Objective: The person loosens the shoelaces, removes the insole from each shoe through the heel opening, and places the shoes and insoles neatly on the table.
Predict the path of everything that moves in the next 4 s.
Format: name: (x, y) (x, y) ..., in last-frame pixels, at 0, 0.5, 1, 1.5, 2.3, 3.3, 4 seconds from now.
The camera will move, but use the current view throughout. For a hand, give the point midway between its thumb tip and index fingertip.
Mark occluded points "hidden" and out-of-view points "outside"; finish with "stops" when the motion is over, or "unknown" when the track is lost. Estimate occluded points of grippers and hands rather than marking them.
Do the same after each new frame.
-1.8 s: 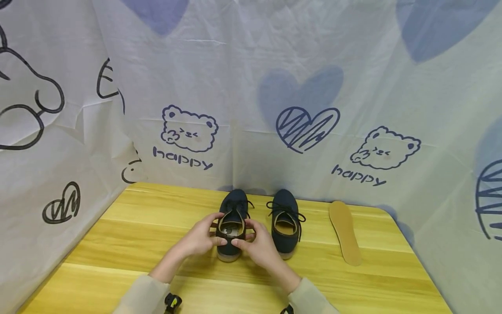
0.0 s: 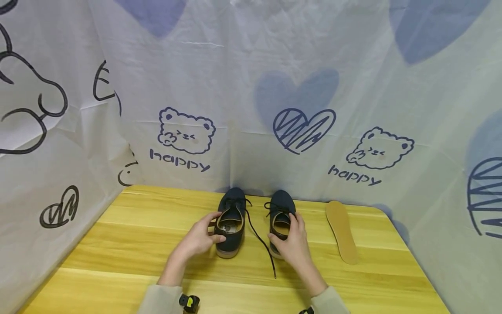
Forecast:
navy lace-up shoe: (282, 222) (281, 226) (284, 239) (283, 252) (286, 265) (271, 275) (266, 275)
left hand: (222, 220) (222, 221) (223, 221) (225, 219) (265, 242) (264, 267) (256, 266)
right hand: (277, 219) (282, 224) (288, 237) (295, 253) (307, 264) (295, 266) (274, 243)

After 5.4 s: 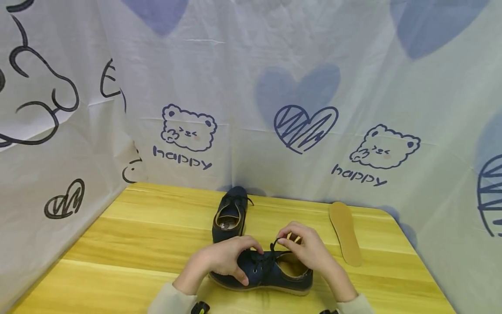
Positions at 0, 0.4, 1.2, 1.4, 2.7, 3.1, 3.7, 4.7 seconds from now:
right hand: (275, 235) (280, 230) (294, 222) (297, 221) (311, 215) (313, 215) (323, 212) (295, 240)

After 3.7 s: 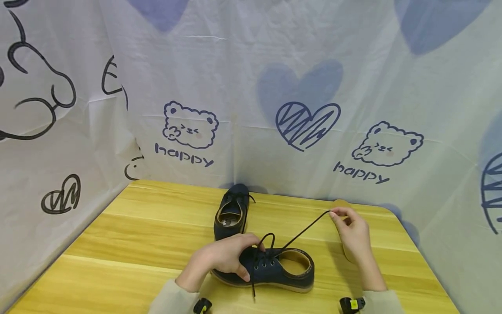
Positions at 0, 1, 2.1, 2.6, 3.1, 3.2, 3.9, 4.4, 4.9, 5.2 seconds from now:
right hand: (325, 209) (297, 238) (284, 228) (270, 245) (268, 249) (269, 250) (270, 241) (271, 239) (268, 245) (267, 247)

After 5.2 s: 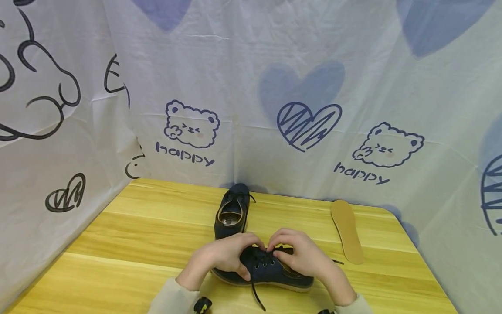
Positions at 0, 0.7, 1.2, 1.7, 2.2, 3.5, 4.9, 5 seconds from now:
right hand: (267, 247) (271, 238) (274, 236) (271, 235) (268, 247) (280, 231) (271, 239) (270, 241)

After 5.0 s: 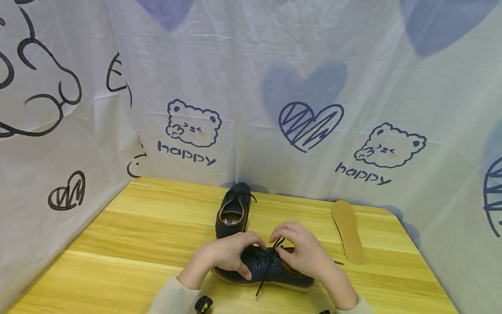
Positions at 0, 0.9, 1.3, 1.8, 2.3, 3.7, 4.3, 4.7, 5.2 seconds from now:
right hand: (271, 241) (274, 239) (278, 233) (286, 229) (287, 228) (275, 248) (286, 239) (301, 226) (306, 229)

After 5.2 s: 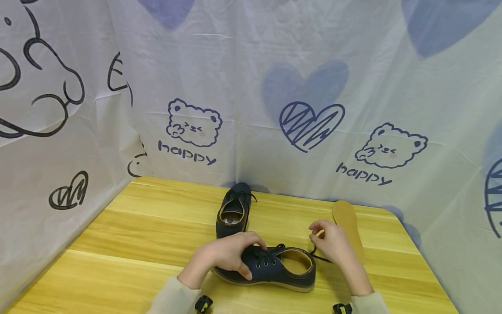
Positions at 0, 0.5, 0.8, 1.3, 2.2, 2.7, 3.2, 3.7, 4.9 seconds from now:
navy lace-up shoe: (267, 267) (267, 267) (267, 267) (270, 269) (288, 265) (275, 251) (271, 248) (271, 248) (272, 243)
right hand: (306, 229) (291, 237) (290, 244) (293, 248) (308, 258) (285, 248) (276, 243) (279, 242) (293, 235)

